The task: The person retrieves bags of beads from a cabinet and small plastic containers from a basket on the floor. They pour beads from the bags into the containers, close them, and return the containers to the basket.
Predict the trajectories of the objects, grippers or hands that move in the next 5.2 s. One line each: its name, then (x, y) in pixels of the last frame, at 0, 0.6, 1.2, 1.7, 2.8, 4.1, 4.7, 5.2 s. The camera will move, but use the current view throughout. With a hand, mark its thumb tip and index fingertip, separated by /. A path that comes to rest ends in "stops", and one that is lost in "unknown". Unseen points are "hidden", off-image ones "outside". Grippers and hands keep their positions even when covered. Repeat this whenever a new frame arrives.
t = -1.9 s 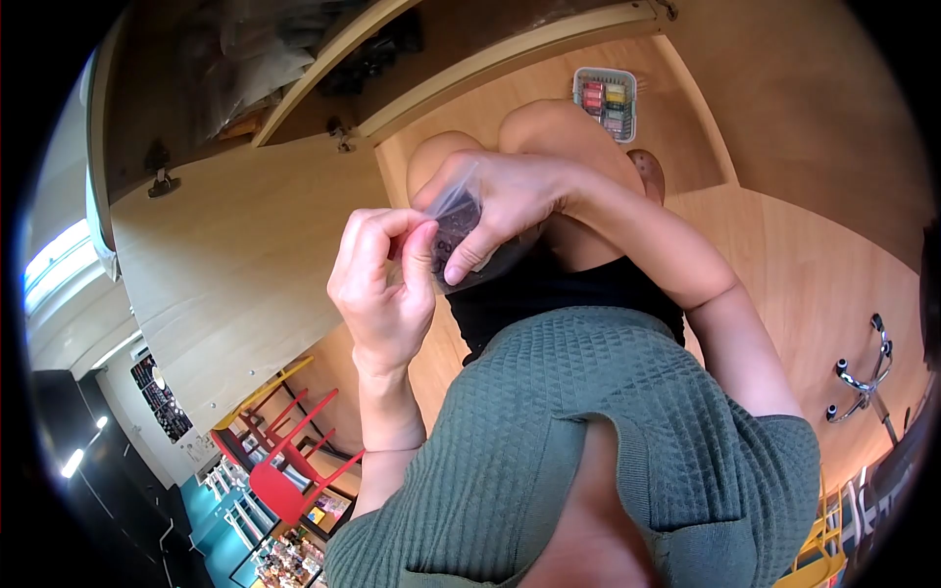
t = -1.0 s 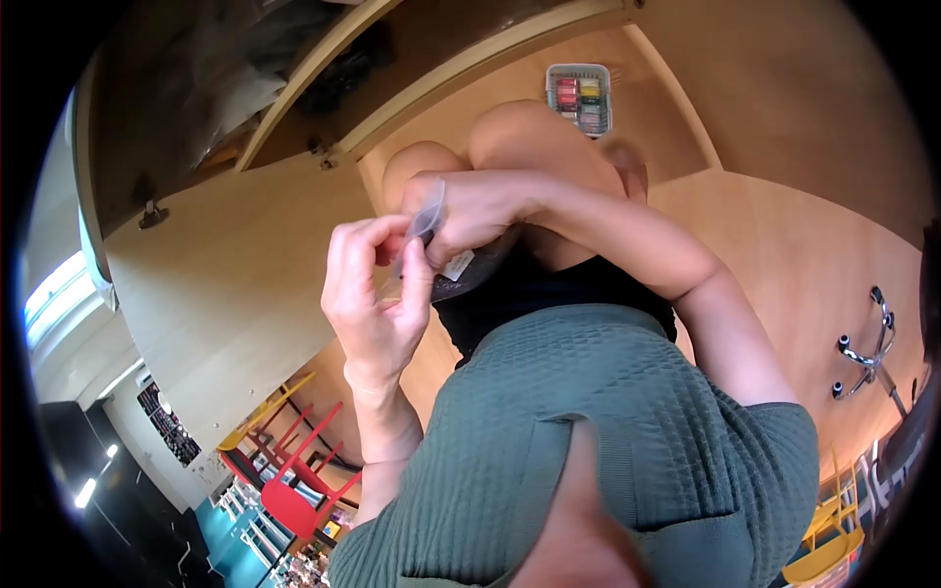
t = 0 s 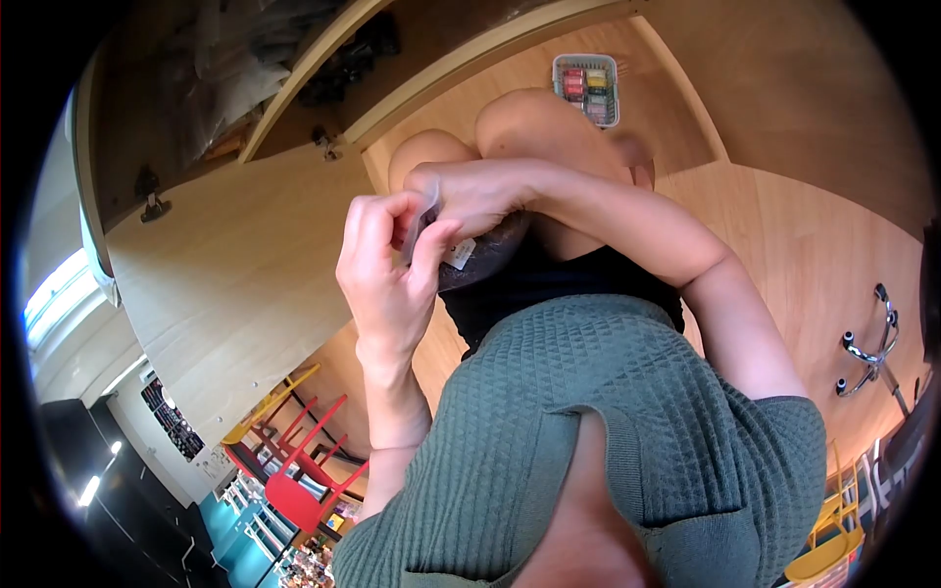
zip bag of dark brown beads: (470, 250) (447, 247) (428, 258) (430, 226) (248, 156) hidden hidden hidden
left hand: (439, 211)/(418, 209) (406, 195)/(398, 195) (404, 242)/(393, 248) (386, 253)/(378, 253) (281, 166)/(259, 143) unknown
right hand: (432, 259)/(423, 253) (406, 217)/(395, 188) (406, 185)/(410, 188) (408, 131)/(413, 135) outside unknown

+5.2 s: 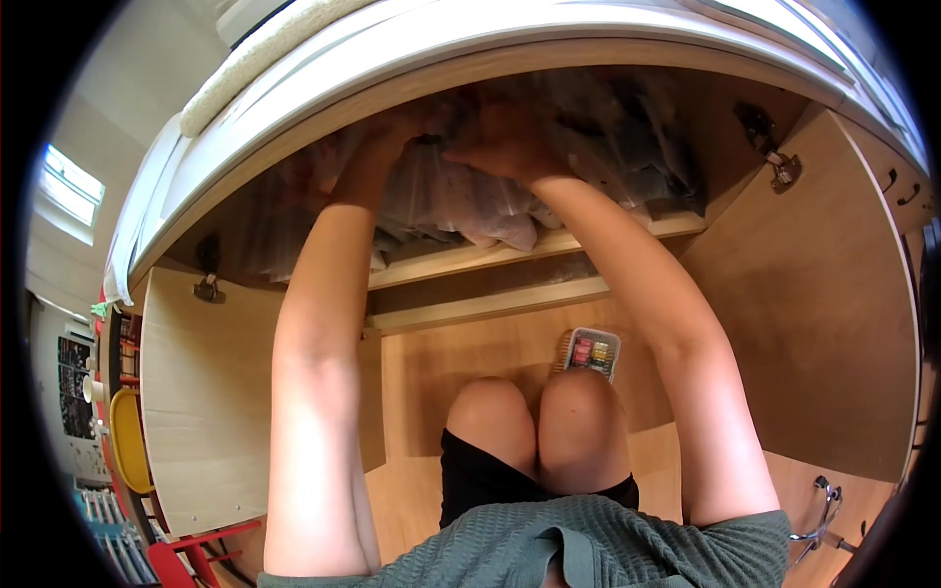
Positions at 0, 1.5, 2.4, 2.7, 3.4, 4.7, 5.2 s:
left hand: (432, 96)/(424, 80) (377, 118)/(381, 110) (388, 119)/(393, 112) (405, 113)/(409, 105) (429, 113)/(431, 112) (431, 97)/(430, 103) (433, 83)/(426, 84)
right hand: (447, 147)/(460, 94) (394, 132)/(395, 120) (397, 128)/(394, 117) (423, 125)/(420, 115) (443, 130)/(445, 117) (440, 124)/(444, 114) (445, 146)/(450, 127)

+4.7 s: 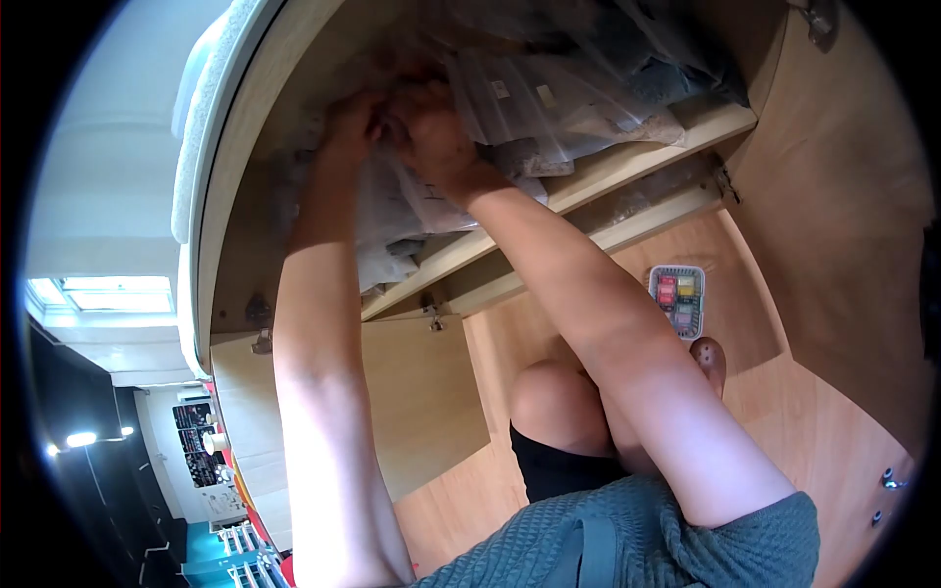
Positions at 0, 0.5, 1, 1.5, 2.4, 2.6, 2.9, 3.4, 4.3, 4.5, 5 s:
left hand: (382, 90)/(384, 96) (382, 74)/(379, 77) (386, 66)/(386, 67) (405, 70)/(404, 69) (417, 59)/(406, 54) (397, 78)/(392, 70) (402, 72)/(394, 65) (410, 57)/(377, 43) (423, 63)/(414, 61) stops
right hand: (389, 119)/(386, 108) (402, 139)/(396, 118) (419, 144)/(424, 138) (410, 131)/(405, 96) (474, 244)/(452, 220) (495, 237)/(473, 213) (518, 215)/(495, 191) (444, 131)/(440, 66) (411, 86)/(415, 52) (419, 85)/(421, 52) (435, 85)/(435, 52)

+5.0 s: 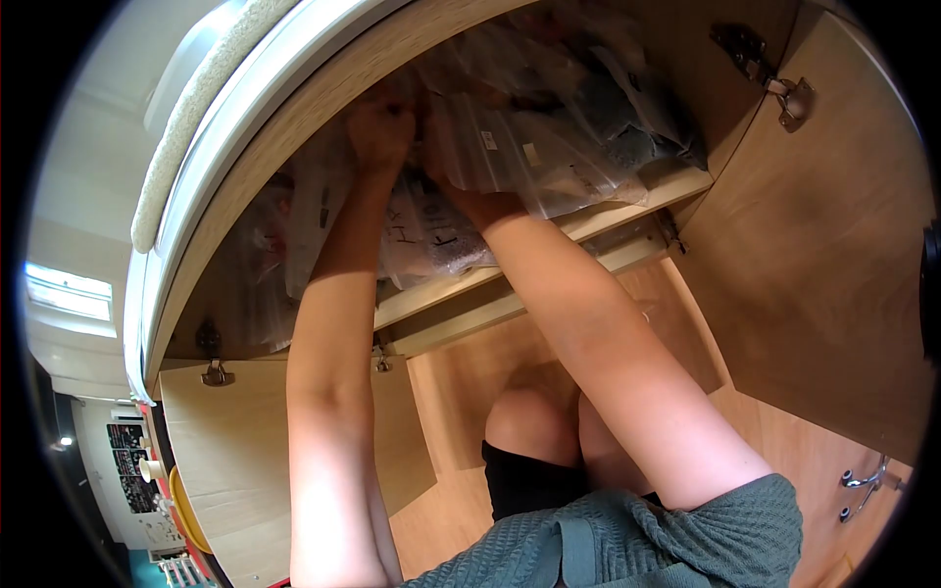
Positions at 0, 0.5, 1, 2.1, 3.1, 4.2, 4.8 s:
left hand: (406, 104)/(404, 101) (402, 108)/(406, 103) (403, 90)/(402, 90) (416, 134)/(407, 120) (399, 80)/(390, 90) (509, 34)/(483, 23) (512, 77)/(493, 69)
right hand: (422, 126)/(429, 92) (425, 126)/(429, 94) (430, 127)/(432, 95) (436, 125)/(435, 92) (430, 125)/(432, 98) (454, 272)/(440, 245) (485, 281)/(479, 270)

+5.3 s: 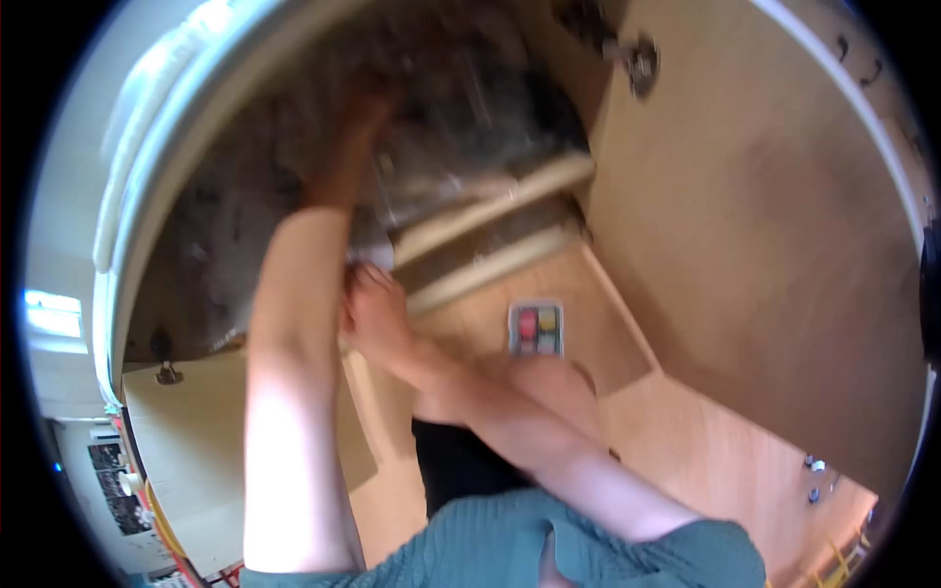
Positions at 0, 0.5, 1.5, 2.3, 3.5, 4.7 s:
zip bag of beige beads marked G16: hidden hidden (321, 380) (403, 469) (404, 483) (407, 478)
left hand: (386, 85)/(379, 78) (390, 75)/(382, 60) (223, 385)/(251, 355) (334, 476)/(343, 478) (334, 483)/(339, 484) (339, 474)/(346, 474)
right hand: (348, 305)/(338, 278) (306, 357)/(310, 353) (329, 330)/(308, 336) (451, 440)/(437, 436) (532, 339)/(530, 338) (530, 344)/(526, 340)

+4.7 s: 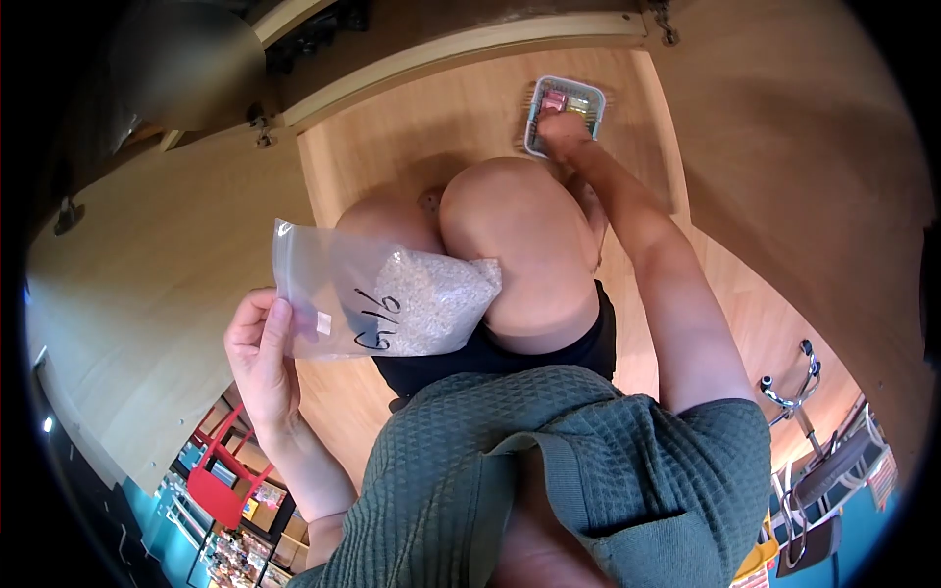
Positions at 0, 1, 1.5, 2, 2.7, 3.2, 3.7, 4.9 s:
zip bag of beige beads marked G16: (382, 297) (381, 295) (334, 345) (334, 345) (334, 345) (348, 362) (345, 380) (361, 417)
small clear plastic container with beige beads: hidden (568, 135) (525, 223) (438, 312) (436, 323) (428, 297) (435, 295) hidden
left hand: (275, 302)/(288, 300) (271, 307)/(279, 291) (489, 335)/(476, 295) (421, 342)/(417, 290) (281, 322)/(245, 292) (316, 303)/(330, 304) (330, 327)/(328, 328) (381, 370)/(350, 377)
right hand: (551, 134)/(545, 129) (572, 142)/(573, 124) (572, 214)/(541, 188) (479, 318)/(470, 290) (466, 331)/(460, 338) (448, 316)/(442, 281) (448, 322)/(440, 271) (406, 362)/(377, 354)

